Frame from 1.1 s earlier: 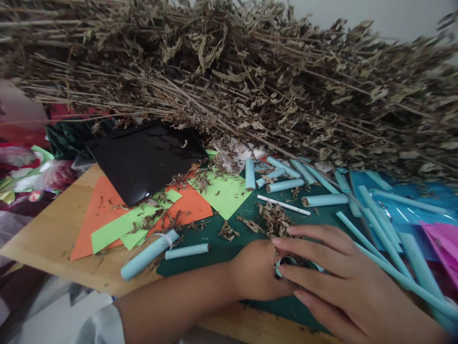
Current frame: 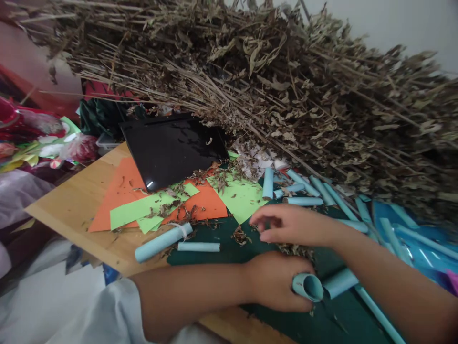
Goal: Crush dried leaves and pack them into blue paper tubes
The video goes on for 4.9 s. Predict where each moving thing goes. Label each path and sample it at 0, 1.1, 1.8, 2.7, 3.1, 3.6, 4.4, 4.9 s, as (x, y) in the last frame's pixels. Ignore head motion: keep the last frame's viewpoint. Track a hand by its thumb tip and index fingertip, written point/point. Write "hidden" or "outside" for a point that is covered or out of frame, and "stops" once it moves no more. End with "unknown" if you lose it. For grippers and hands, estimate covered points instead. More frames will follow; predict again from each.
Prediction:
wide blue paper tube: (308, 287) (307, 286) (304, 285) (297, 281) (304, 283) (303, 283) (306, 285) (295, 281)
small clump of crushed dried leaves: (240, 235) (316, 283) (318, 287) hidden hidden hidden hidden hidden
left hand: (310, 306)/(313, 289) (314, 306)/(314, 290) (310, 304)/(308, 288) (311, 304)/(320, 281) (308, 298)/(308, 288) (308, 296)/(307, 289) (307, 301)/(308, 290) (302, 292)/(307, 287)
right hand: (265, 238)/(254, 229) (329, 295)/(316, 291) (334, 292)/(308, 274) (313, 336)/(303, 291) (317, 262)/(310, 232) (294, 243)/(282, 218) (274, 226)/(274, 230) (329, 265)/(333, 269)

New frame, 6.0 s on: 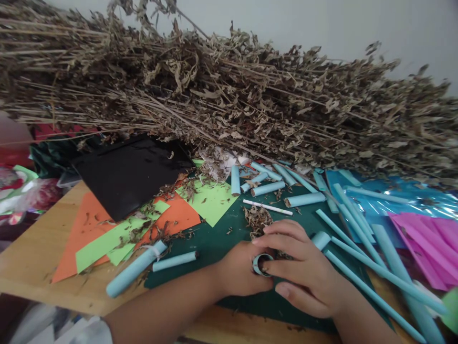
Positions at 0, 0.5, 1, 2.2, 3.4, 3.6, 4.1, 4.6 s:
wide blue paper tube: (262, 265) (257, 263) (256, 262) (227, 238) (257, 283) (254, 277) stops
left hand: (277, 282)/(281, 267) (279, 280)/(290, 262) (270, 272)/(265, 268) (230, 218)/(227, 227) (274, 299)/(293, 282) (271, 294)/(276, 282) (271, 288)/(265, 283) (269, 287)/(266, 283)
right hand: (278, 285)/(263, 273) (260, 292)/(255, 268) (299, 233)/(284, 227) (297, 250)/(293, 254) (254, 319)/(257, 295) (269, 295)/(265, 292) (327, 244)/(316, 229) (287, 213)/(279, 205)

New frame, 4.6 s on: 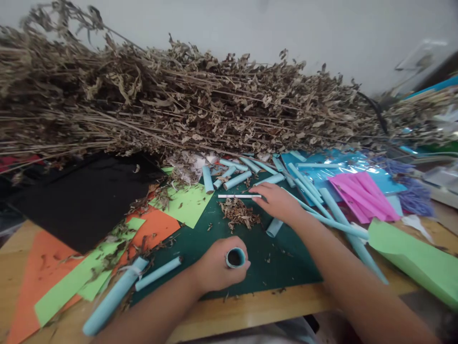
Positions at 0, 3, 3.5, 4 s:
left hand: (247, 265)/(244, 262) (245, 277)/(246, 267) unknown
right hand: (255, 198)/(248, 193) (253, 260)/(250, 274) (252, 258)/(242, 272) (236, 258)/(237, 264)

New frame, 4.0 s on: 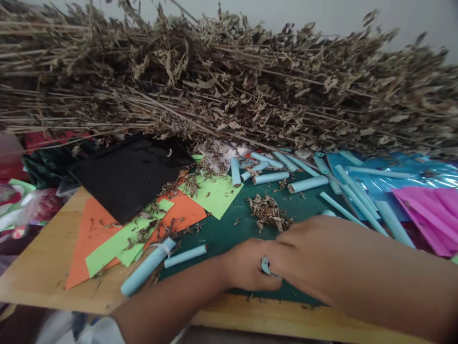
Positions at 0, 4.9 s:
right hand: (278, 261)/(279, 269) (294, 264)/(293, 224)

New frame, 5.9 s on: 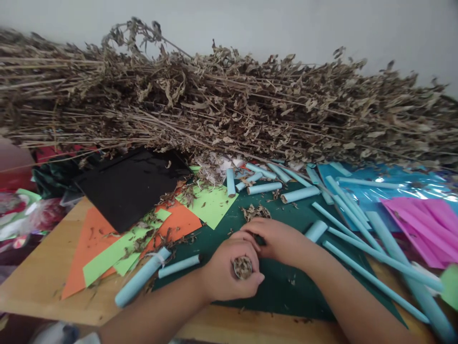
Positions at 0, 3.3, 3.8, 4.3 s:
wide blue paper tube: (242, 268) hidden hidden (253, 274)
right hand: (249, 250)/(243, 241) (215, 287)/(230, 290) (259, 279)/(248, 289) (249, 276)/(247, 288)

